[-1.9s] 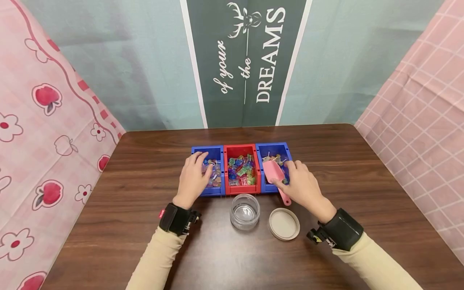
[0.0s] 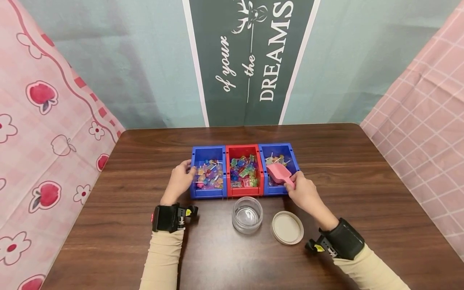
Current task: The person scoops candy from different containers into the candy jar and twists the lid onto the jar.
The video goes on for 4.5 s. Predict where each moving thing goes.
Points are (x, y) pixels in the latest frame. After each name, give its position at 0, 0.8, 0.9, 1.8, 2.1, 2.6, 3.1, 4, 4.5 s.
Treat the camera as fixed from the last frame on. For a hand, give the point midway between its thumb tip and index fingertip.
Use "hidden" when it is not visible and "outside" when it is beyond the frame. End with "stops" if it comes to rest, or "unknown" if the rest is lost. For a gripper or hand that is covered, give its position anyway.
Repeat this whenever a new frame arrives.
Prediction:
right hand: (296, 185) (300, 179) (301, 177) (302, 169) (300, 166) (297, 169) (297, 171) (304, 181) (301, 185)

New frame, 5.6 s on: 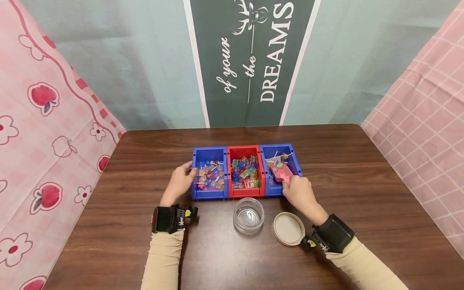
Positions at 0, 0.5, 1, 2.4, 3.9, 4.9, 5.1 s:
right hand: (294, 188) (294, 186) (294, 186) (290, 181) (299, 187) (302, 193) (302, 194)

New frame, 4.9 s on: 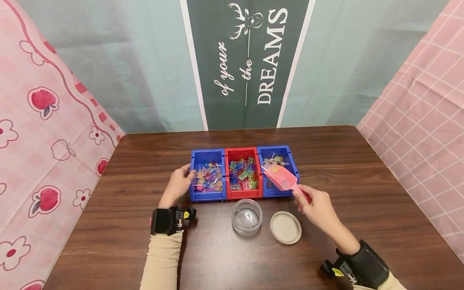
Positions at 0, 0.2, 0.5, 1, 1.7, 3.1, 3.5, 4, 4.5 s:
pink plastic scoop: (283, 179) (282, 181) (279, 190) (276, 205) (274, 211) (272, 206) stops
right hand: (299, 193) (299, 194) (299, 201) (295, 214) (296, 216) (292, 210) stops

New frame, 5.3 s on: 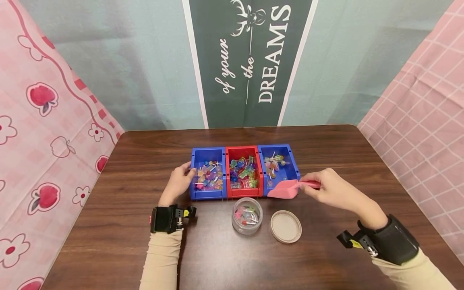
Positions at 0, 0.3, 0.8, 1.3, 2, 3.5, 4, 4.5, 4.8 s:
pink plastic scoop: (289, 188) (288, 182) (285, 177) (280, 177) (276, 179) (277, 175) (277, 171) stops
right hand: (306, 189) (307, 181) (301, 175) (297, 170) (285, 173) (292, 185) stops

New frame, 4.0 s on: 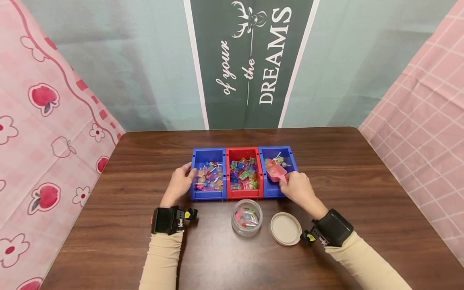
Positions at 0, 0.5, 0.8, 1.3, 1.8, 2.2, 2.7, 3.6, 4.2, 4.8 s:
pink plastic scoop: (278, 172) (277, 172) (277, 172) (277, 172) (279, 173) (280, 172) (283, 173) (286, 174) (278, 186) (275, 204)
right hand: (292, 186) (291, 188) (291, 188) (291, 186) (290, 185) (292, 184) (295, 185) (301, 188) (298, 198) (296, 214)

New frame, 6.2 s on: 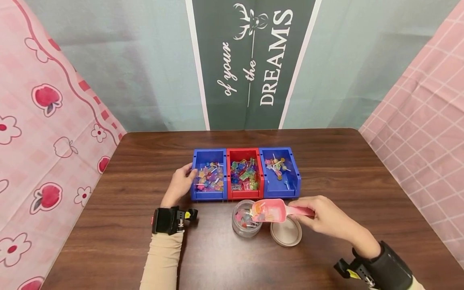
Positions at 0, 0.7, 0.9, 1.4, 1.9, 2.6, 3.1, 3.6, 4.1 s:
pink plastic scoop: (275, 211) (269, 207) (269, 206) (281, 190) (290, 172) (290, 178) (287, 181) (282, 178) (280, 177)
right hand: (295, 218) (287, 211) (286, 210) (300, 193) (309, 175) (303, 174) (296, 173) (294, 176) (297, 183)

